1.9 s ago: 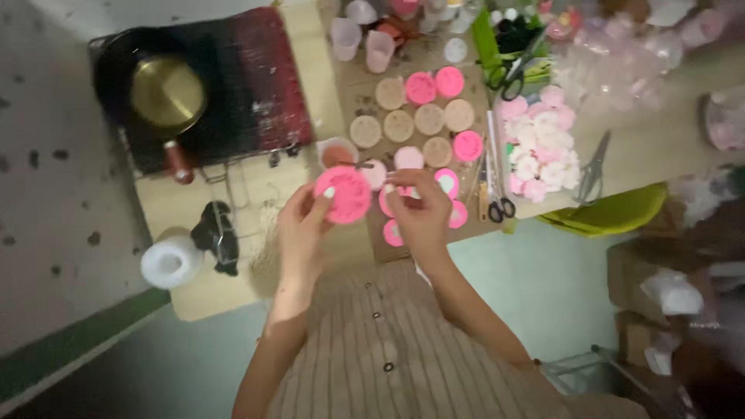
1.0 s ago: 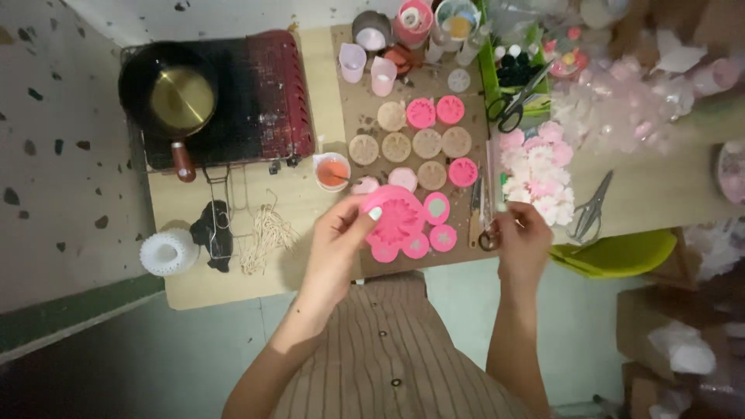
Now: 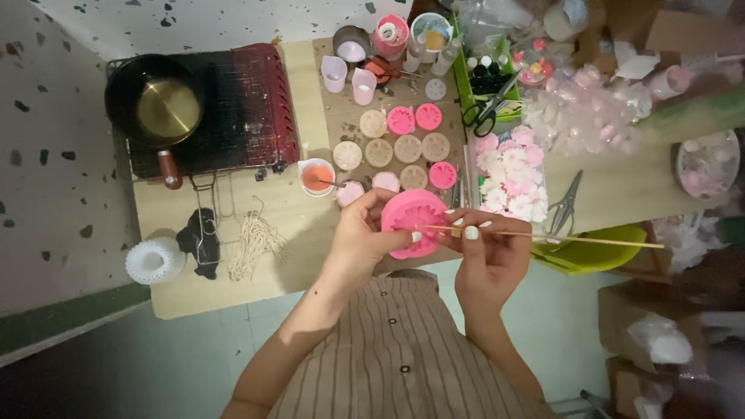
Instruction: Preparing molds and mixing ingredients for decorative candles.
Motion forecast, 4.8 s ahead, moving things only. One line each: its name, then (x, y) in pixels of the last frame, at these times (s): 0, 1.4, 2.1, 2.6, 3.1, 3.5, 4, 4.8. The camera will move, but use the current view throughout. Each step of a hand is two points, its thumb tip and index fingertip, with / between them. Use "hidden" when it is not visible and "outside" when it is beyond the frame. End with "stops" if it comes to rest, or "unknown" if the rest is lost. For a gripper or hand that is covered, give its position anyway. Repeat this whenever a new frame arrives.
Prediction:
thin wooden skewer: (539, 236) (494, 292) (485, 292) (517, 280) (461, 221) (425, 183) (425, 181) (457, 190)
left hand: (412, 236)/(407, 204) (408, 229)/(401, 213) (407, 229)/(401, 211) (415, 229)/(409, 208) (414, 215)/(415, 203) (411, 216)/(412, 204) (407, 214)/(409, 202) (386, 206)/(392, 202)
right hand: (471, 225)/(486, 224) (434, 239)/(446, 238) (427, 235)/(434, 234) (441, 235)/(453, 234) (428, 231)/(435, 216) (431, 220)/(433, 215) (428, 220)/(434, 217) (455, 210)/(457, 210)

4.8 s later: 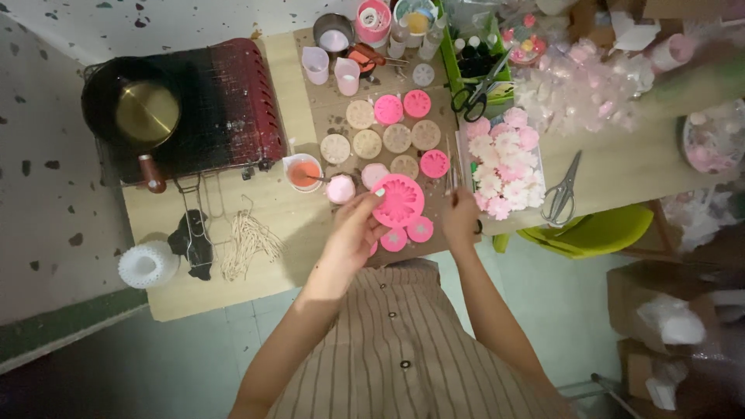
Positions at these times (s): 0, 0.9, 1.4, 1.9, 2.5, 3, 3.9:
large pink silicone flower mold: (397, 200) (346, 115) (327, 114) stops
thin wooden skewer: (453, 177) (438, 186) stops
small metal spoon: (318, 178) (318, 178) (318, 178) (315, 178) (301, 149) (292, 158) (297, 166)
left hand: (376, 197)/(383, 193) (344, 230)/(347, 217) unknown
right hand: (451, 197)/(453, 198) (356, 109)/(355, 100) (331, 101)/(320, 100) (326, 192)/(316, 180) (311, 145)/(310, 140) (298, 159)/(292, 153) (293, 170)/(287, 164)

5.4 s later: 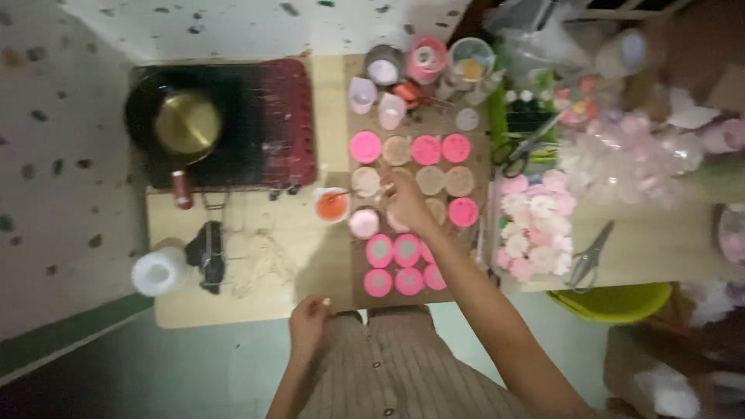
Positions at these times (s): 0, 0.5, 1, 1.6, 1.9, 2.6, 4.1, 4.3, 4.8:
small metal spoon: (347, 193) (358, 217) stops
small clear bottle with white label: (446, 91) (469, 91) (481, 115) (406, 296) (407, 281) (342, 265) (314, 235) stops
small clear bottle cap: hidden hidden hidden (432, 298) (439, 282) hidden (463, 178) stops
clear plastic pipette: hidden hidden hidden hidden hidden hidden (359, 200) (369, 206) (347, 227)
left hand: (324, 304)/(327, 299) (346, 321)/(342, 317) (411, 276)/(404, 258) (409, 308)/(401, 279) (403, 297)/(402, 265) (366, 274)/(352, 248) (320, 250)/(301, 234) (319, 253)/(301, 235) (317, 256)/(303, 235)
right hand: (387, 193)/(385, 176) (482, 86)/(485, 79) (481, 120)/(500, 117) (431, 311)/(429, 285) (451, 297)/(445, 283) (489, 167)/(491, 166) (381, 191)/(380, 183) (395, 194)/(391, 190) (371, 219)/(368, 214)

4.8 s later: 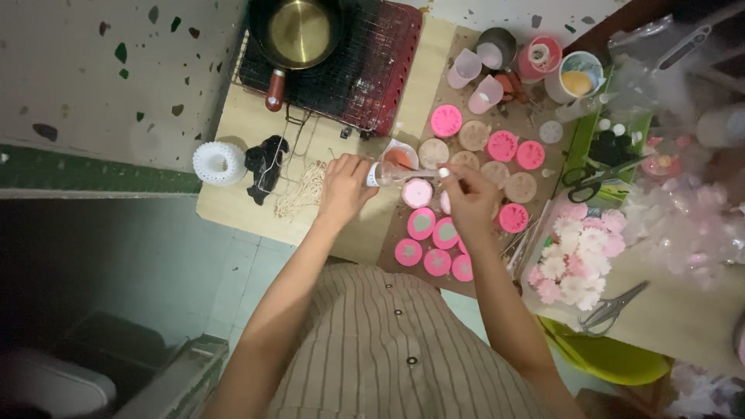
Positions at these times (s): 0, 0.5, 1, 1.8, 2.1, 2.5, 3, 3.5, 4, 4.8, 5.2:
small clear bottle with white label: (383, 175) (386, 178) (385, 177) (385, 174) (385, 169) (370, 158) (351, 179) (348, 178) (349, 173) (361, 166) (368, 165)
clear plastic pipette: (419, 173) (402, 181) (401, 180) (402, 176) (407, 171) (433, 164) (415, 161) (416, 161) (415, 167) (419, 167) (428, 171)
left hand: (374, 191)/(372, 165) (379, 192)/(378, 168) (378, 193)/(377, 167) (378, 190)/(376, 166) (376, 185)/(375, 162) (364, 174)/(360, 149) (351, 192)/(343, 172) (347, 194)/(339, 173) (350, 190)/(339, 167) (359, 182)/(351, 161) (363, 183)/(358, 158)
right hand: (446, 174)/(444, 169) (412, 183)/(412, 176) (411, 183)/(412, 175) (412, 178)/(413, 170) (424, 173)/(424, 168) (464, 165)/(459, 169) (435, 160)/(437, 156) (436, 160)/(437, 158) (433, 165)/(434, 164) (437, 170)/(439, 171) (457, 177)/(457, 171)

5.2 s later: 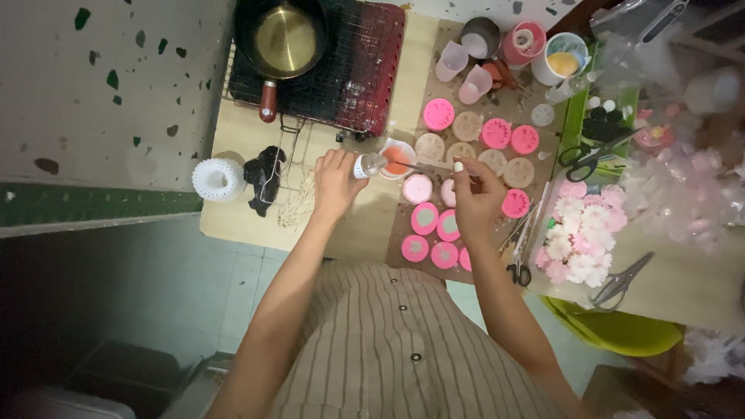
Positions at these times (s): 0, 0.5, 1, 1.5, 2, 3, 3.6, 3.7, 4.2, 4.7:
small clear bottle with white label: (368, 165) (381, 169) (382, 170) (377, 166) (352, 175) (351, 178) (369, 159) (376, 153) (392, 134) (431, 81)
clear plastic pipette: (428, 164) (404, 172) (401, 174) (410, 168) (412, 159) (417, 163) (418, 158) (420, 159) (433, 156) (527, 97)
left hand: (365, 183)/(357, 159) (373, 184)/(370, 160) (376, 186)/(374, 161) (370, 182)/(366, 155) (354, 190)/(342, 174) (354, 192)/(341, 175) (374, 172)/(363, 155) (382, 165)/(370, 148) (396, 150)/(385, 126) (425, 101)/(425, 66)
right hand: (458, 167)/(458, 161) (426, 175)/(424, 174) (413, 174)/(414, 168) (437, 171)/(433, 168) (432, 158)/(431, 156) (435, 166)/(435, 158) (432, 165)/(433, 161) (434, 165)/(434, 163) (453, 160)/(453, 155) (573, 98)/(555, 98)

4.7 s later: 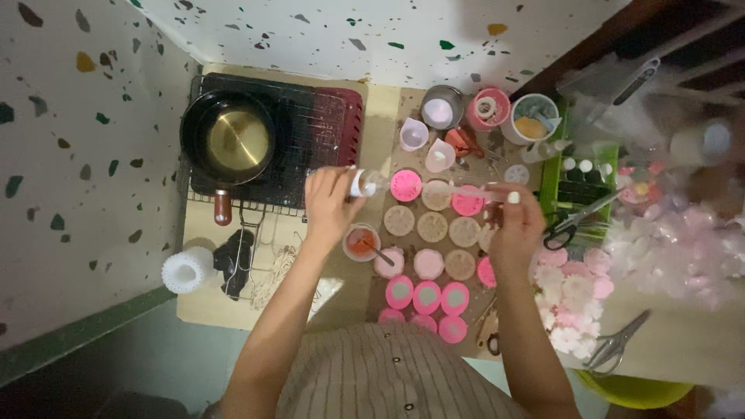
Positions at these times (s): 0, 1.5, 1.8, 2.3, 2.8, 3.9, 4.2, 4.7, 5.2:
small clear bottle with white label: (365, 183) (405, 141) (404, 142) (405, 141) (405, 140) (386, 131) (383, 135) stops
clear plastic pipette: (466, 192) (429, 147) (427, 147) (426, 146) (428, 145) (447, 131) (433, 131) (426, 131) (424, 134)
left hand: (364, 199)/(355, 172) (393, 157)/(396, 126) (393, 156)/(396, 126) (395, 156)/(396, 128) (395, 156)/(398, 127) (387, 147)/(377, 125) (385, 150)/(374, 131) stops
right hand: (511, 196)/(496, 192) (444, 149)/(445, 144) (441, 148)/(445, 144) (440, 150)/(439, 144) (441, 151)/(437, 143) (470, 135)/(472, 132) (448, 134)/(450, 129) (441, 132)/(441, 128) (438, 137)/(437, 133)

